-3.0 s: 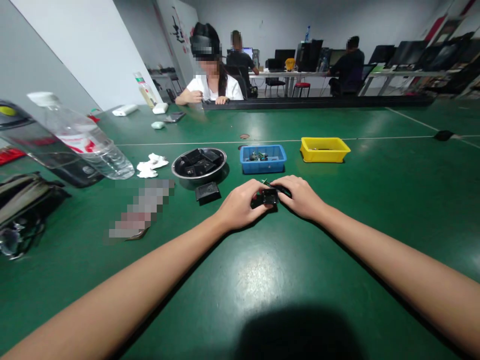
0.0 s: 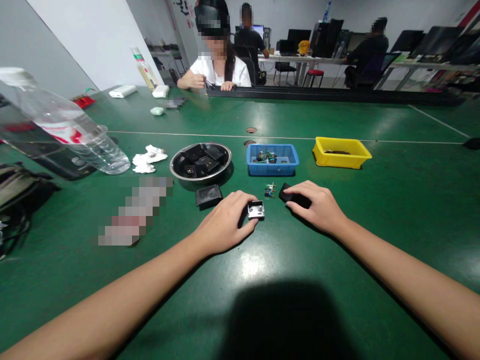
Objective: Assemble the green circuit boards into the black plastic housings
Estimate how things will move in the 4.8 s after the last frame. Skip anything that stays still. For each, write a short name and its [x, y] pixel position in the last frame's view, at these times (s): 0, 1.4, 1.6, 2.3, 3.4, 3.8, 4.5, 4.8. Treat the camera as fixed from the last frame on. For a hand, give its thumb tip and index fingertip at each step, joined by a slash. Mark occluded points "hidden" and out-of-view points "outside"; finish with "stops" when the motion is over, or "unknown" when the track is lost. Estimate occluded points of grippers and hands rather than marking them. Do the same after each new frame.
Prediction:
black plastic housing: [256, 210] [256, 207] [255, 208] [255, 206] [254, 208] [255, 207] [255, 210] [261, 218]
black square plastic cover: [287, 193] [285, 204] [285, 204] [286, 202] [303, 188] [341, 260] [274, 216] [274, 216]
left hand: [256, 219]/[258, 207] [256, 216]/[257, 200] [256, 216]/[257, 201] [256, 216]/[258, 200] [256, 217]/[258, 201] [256, 217]/[258, 200] [254, 221]/[261, 203] [274, 226]/[272, 206]
right hand: [289, 202]/[282, 196] [283, 212]/[277, 198] [284, 211]/[278, 197] [283, 211]/[277, 195] [308, 190]/[309, 186] [374, 286]/[337, 261] [275, 231]/[268, 213] [274, 222]/[271, 212]

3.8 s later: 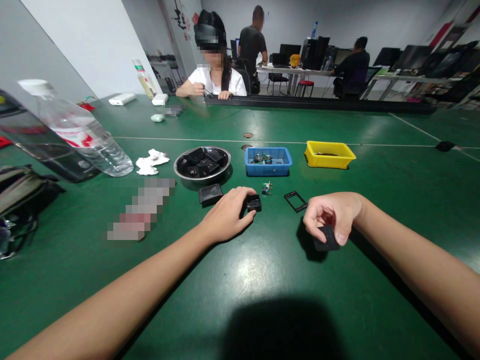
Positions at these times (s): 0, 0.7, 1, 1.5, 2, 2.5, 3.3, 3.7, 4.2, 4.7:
black plastic housing: [253, 203] [254, 205] [259, 212] [251, 209] stops
black square plastic cover: [327, 239] [271, 209] [271, 208] [266, 205] stops
left hand: [254, 212]/[256, 197] [252, 215]/[259, 199] [271, 219]/[269, 201] [263, 212]/[265, 200] [267, 216]/[264, 202] [267, 217]/[265, 202] [266, 216]/[264, 203] [266, 216]/[265, 201] stops
right hand: [352, 254]/[325, 242] [271, 222]/[265, 207] [271, 213]/[268, 206] [267, 210]/[264, 204] [268, 209]/[267, 203] [267, 210]/[267, 204] [268, 209]/[268, 200] [268, 209]/[267, 200] [269, 216]/[268, 197] [268, 217]/[267, 199]

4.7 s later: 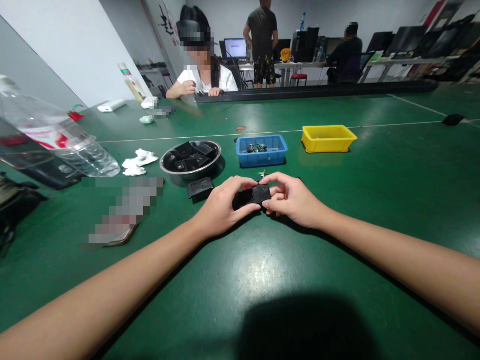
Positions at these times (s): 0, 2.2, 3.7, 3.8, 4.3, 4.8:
right hand: [264, 208]/[261, 188] [289, 169]/[286, 152] [263, 203]/[259, 186] stops

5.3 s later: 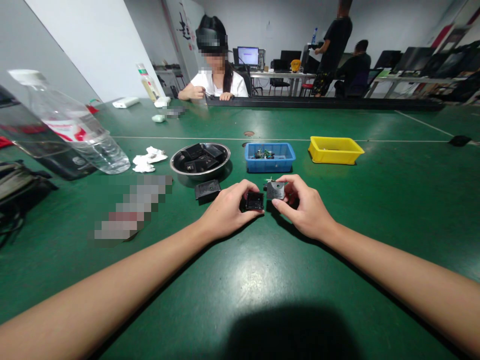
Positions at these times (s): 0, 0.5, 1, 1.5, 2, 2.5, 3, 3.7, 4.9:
black square plastic cover: [275, 191] [273, 196] [280, 198] [280, 196] [271, 199] [272, 197] [271, 199] [277, 199] [273, 213]
small green circuit board: [268, 183] [268, 183] [268, 183] [268, 183] [268, 183] [268, 183] [268, 183] [268, 183] [281, 195]
right hand: [275, 202]/[276, 187] [275, 204]/[273, 190] [279, 202]/[274, 202] [280, 200]/[273, 199] [277, 201]/[270, 194] [277, 203]/[268, 190] [273, 208]/[266, 192] [274, 206]/[271, 193] [290, 196]/[275, 191]

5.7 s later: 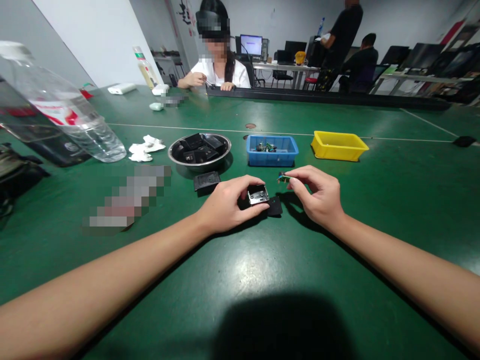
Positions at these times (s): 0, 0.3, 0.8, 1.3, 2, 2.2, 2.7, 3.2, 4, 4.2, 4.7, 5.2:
black plastic housing: [258, 195] [259, 200] [259, 214] [258, 211] [256, 216] [255, 216] [256, 217] [257, 216] [257, 220] [258, 219] [257, 195] [244, 178]
small green circuit board: [284, 178] [276, 194] [270, 212] [271, 207] [267, 218] [266, 216] [267, 217] [268, 214] [265, 221] [266, 220] [258, 192] hidden
left hand: [268, 206]/[264, 188] [270, 210]/[267, 192] [272, 223]/[274, 206] [272, 220]/[272, 202] [270, 225]/[273, 207] [271, 225]/[272, 206] [273, 226]/[273, 210] [274, 227]/[274, 211] [274, 230]/[275, 214] [274, 231]/[274, 215] [267, 201]/[264, 185] [253, 167]/[243, 177]
right hand: [292, 181]/[284, 180] [288, 203]/[274, 198] [275, 224]/[266, 221] [274, 219]/[274, 217] [275, 229]/[270, 228] [273, 228]/[267, 226] [273, 228]/[268, 226] [275, 226]/[271, 223] [272, 232]/[270, 233] [273, 229]/[271, 228] [290, 200]/[283, 198] [290, 189]/[285, 194]

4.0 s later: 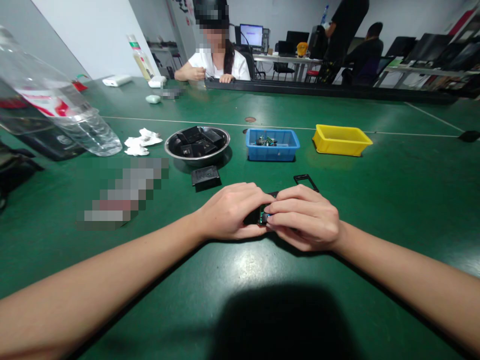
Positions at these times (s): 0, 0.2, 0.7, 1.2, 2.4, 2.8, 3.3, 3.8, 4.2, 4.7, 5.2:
black plastic housing: [256, 216] [257, 215] [256, 190] [243, 173] [265, 199] [267, 202] stops
black square plastic cover: [275, 203] [275, 203] [275, 203] [275, 203] [285, 183] [282, 188] [273, 188] [279, 182] [262, 175] stops
small green circuit board: [264, 217] [265, 216] [257, 187] hidden [265, 197] [267, 200] stops
thin black rectangular frame: [306, 183] [306, 183] [306, 183] [306, 183] hidden hidden hidden hidden hidden [289, 185] [276, 190]
left hand: [273, 227]/[274, 210] [274, 227]/[274, 211] [266, 197]/[263, 180] [251, 161]/[241, 172] [260, 206]/[266, 189] [270, 215]/[269, 192] [273, 218]/[263, 198] stops
right hand: [271, 228]/[269, 230] [272, 226]/[270, 225] [290, 196]/[283, 193] [291, 185]/[285, 190] [283, 190]/[277, 177] [282, 194]/[275, 181] [281, 186]/[282, 178] [286, 184]/[281, 181] [299, 186]/[296, 181] [288, 184]/[282, 179] [286, 186]/[282, 181]

